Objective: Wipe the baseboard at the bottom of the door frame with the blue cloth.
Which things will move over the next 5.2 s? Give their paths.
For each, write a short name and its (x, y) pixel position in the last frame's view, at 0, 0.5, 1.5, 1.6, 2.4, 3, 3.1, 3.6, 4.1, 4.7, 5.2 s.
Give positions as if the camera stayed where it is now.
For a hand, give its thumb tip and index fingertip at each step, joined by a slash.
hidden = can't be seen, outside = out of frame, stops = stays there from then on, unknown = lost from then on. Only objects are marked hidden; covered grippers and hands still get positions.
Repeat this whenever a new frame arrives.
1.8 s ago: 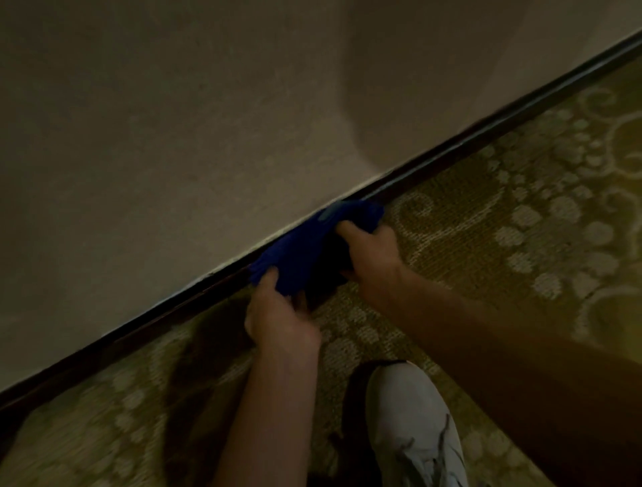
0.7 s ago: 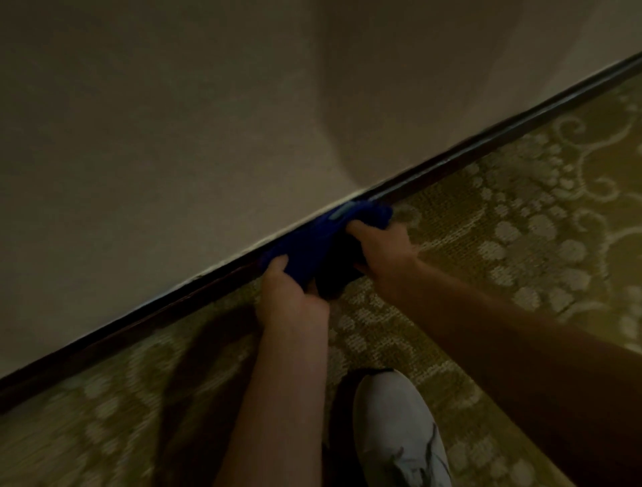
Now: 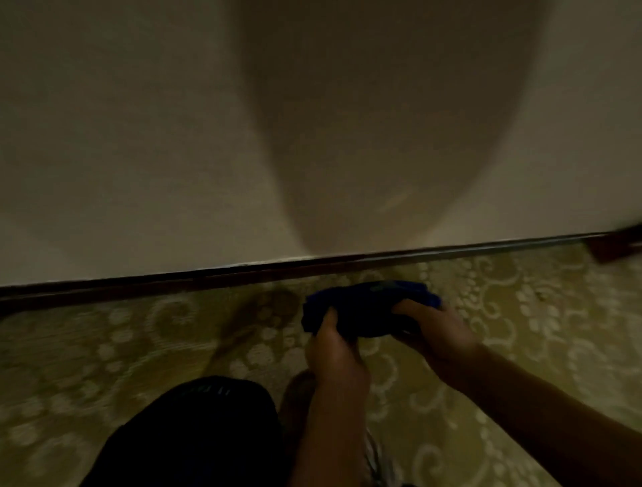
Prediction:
blue cloth: (369, 306) (296, 287) (359, 272) (363, 272) (381, 269) (392, 269) (379, 269) (358, 273) (400, 268) (434, 293) (420, 269)
left hand: (332, 308)/(340, 306) (271, 275)/(266, 281) (344, 263)/(332, 270) (348, 261)/(336, 264) (370, 263)/(357, 266) (380, 265)/(374, 264) (367, 266)/(361, 266) (348, 273)/(337, 275) (388, 270)/(370, 270) (403, 279)/(391, 283) (407, 262)/(389, 267)
right hand: (394, 309)/(388, 297) (322, 293)/(322, 288) (378, 269)/(375, 268) (385, 270)/(385, 271) (397, 259)/(398, 262) (408, 260)/(406, 259) (394, 260)/(393, 258) (378, 260)/(378, 260) (414, 260)/(412, 258) (452, 290)/(451, 283) (439, 267)/(436, 266)

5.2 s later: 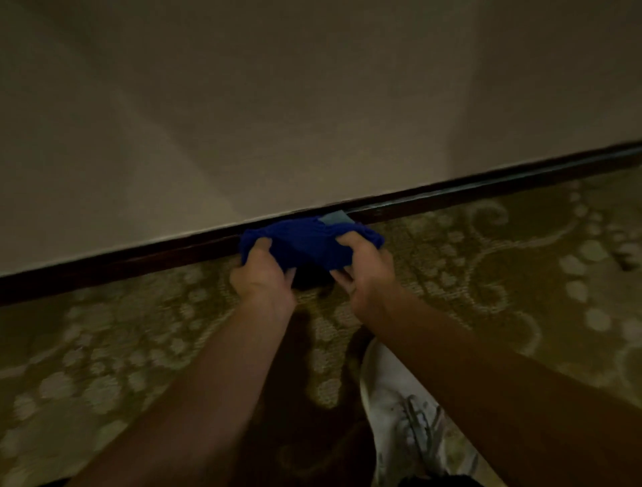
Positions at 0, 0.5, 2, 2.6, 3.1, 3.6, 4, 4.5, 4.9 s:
blue cloth: (309, 245) (328, 233) (358, 225) (406, 214) (415, 215) (472, 205) (431, 218) (392, 224) (468, 206)
left hand: (274, 238)/(263, 246) (296, 228)/(289, 230) (316, 222)/(302, 232) (368, 210)/(346, 222) (387, 202)/(357, 213) (432, 198)/(417, 209) (400, 205)/(381, 216) (363, 214)/(346, 229) (444, 196)/(416, 209)
right hand: (334, 239)/(349, 235) (360, 221)/(368, 223) (383, 215)/(394, 216) (432, 201)/(443, 198) (448, 197)/(454, 206) (507, 198)/(512, 197) (463, 210)/(465, 207) (424, 216)/(429, 215) (504, 196)/(507, 198)

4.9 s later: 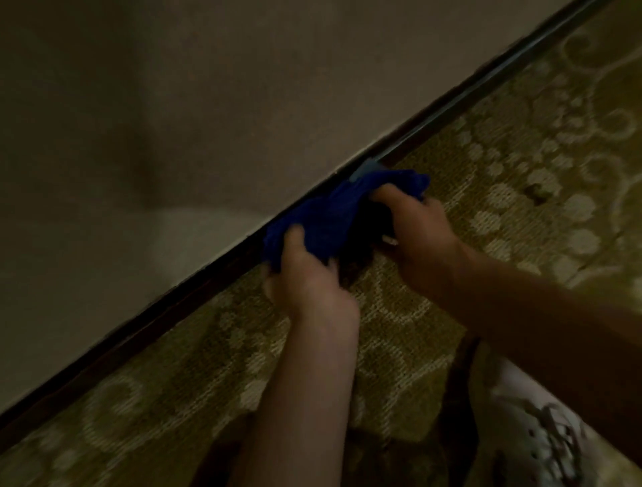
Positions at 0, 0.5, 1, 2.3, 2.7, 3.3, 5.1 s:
blue cloth: (339, 216) (325, 221) (330, 217) (421, 150) (397, 173) (384, 181) (475, 113)
left hand: (302, 220)/(288, 236) (285, 224)/(265, 242) (295, 223)/(292, 234) (388, 165)/(360, 180) (389, 184)/(379, 197) (341, 208)/(314, 217) (464, 115)/(428, 150)
right hand: (373, 191)/(379, 187) (364, 205)/(367, 199) (362, 200)/(366, 187) (444, 117)/(453, 123) (410, 149)/(410, 147) (415, 156)/(414, 148) (507, 83)/(494, 98)

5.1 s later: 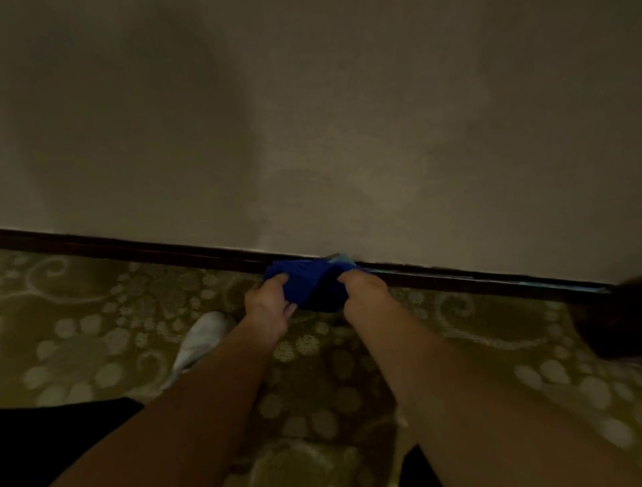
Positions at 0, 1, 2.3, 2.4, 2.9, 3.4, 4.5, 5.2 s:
blue cloth: (313, 281) (362, 281) (318, 285) (295, 287) (319, 288) (366, 310) (379, 291) (431, 292)
left hand: (289, 274)/(278, 280) (328, 267)/(312, 272) (292, 289)/(280, 297) (270, 291)/(255, 301) (296, 299)/(278, 306) (331, 300)/(315, 303) (347, 275)/(329, 277) (390, 278)/(377, 277)
right hand: (335, 278)/(347, 285) (378, 282)/(390, 285) (336, 276)/(343, 276) (310, 274)/(316, 275) (339, 276)/(347, 278) (394, 310)/(404, 311) (399, 300)/(409, 300) (448, 287)/(451, 282)

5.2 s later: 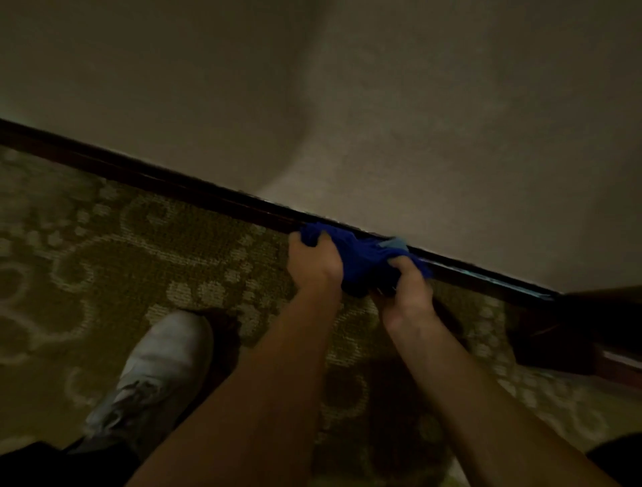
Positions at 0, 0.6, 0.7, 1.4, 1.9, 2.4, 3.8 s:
blue cloth: (363, 260) (364, 259) (361, 253) (332, 253) (350, 267) (368, 274) (446, 282)
left hand: (320, 234)/(309, 231) (323, 233)/(307, 231) (315, 229)/(302, 229) (291, 225)/(279, 222) (317, 259)/(297, 265) (330, 270)/(313, 272) (417, 263)/(394, 259)
right hand: (382, 258)/(391, 254) (380, 264)/(385, 260) (371, 267)/(377, 265) (350, 269)/(365, 271) (370, 254)/(381, 253) (387, 257)/(396, 257) (473, 276)/(484, 278)

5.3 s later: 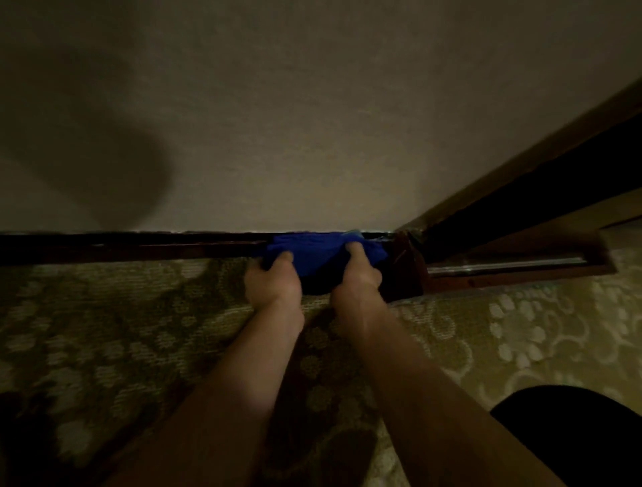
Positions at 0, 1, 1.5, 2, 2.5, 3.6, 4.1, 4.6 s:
blue cloth: (321, 257) (334, 248) (302, 254) (277, 253) (386, 273) (403, 279) (433, 313) (415, 314)
left hand: (286, 253)/(272, 252) (307, 241)/(295, 243) (272, 247)/(248, 246) (233, 257)/(208, 257) (380, 249)/(350, 246) (391, 259)/(368, 249) (400, 305)/(371, 311) (412, 315)/(370, 316)
right hand: (344, 243)/(351, 258) (358, 240)/(348, 255) (329, 237)/(329, 242) (298, 240)/(302, 248) (385, 294)/(375, 294) (405, 308)/(397, 306) (476, 328)/(469, 322) (444, 308)/(437, 304)

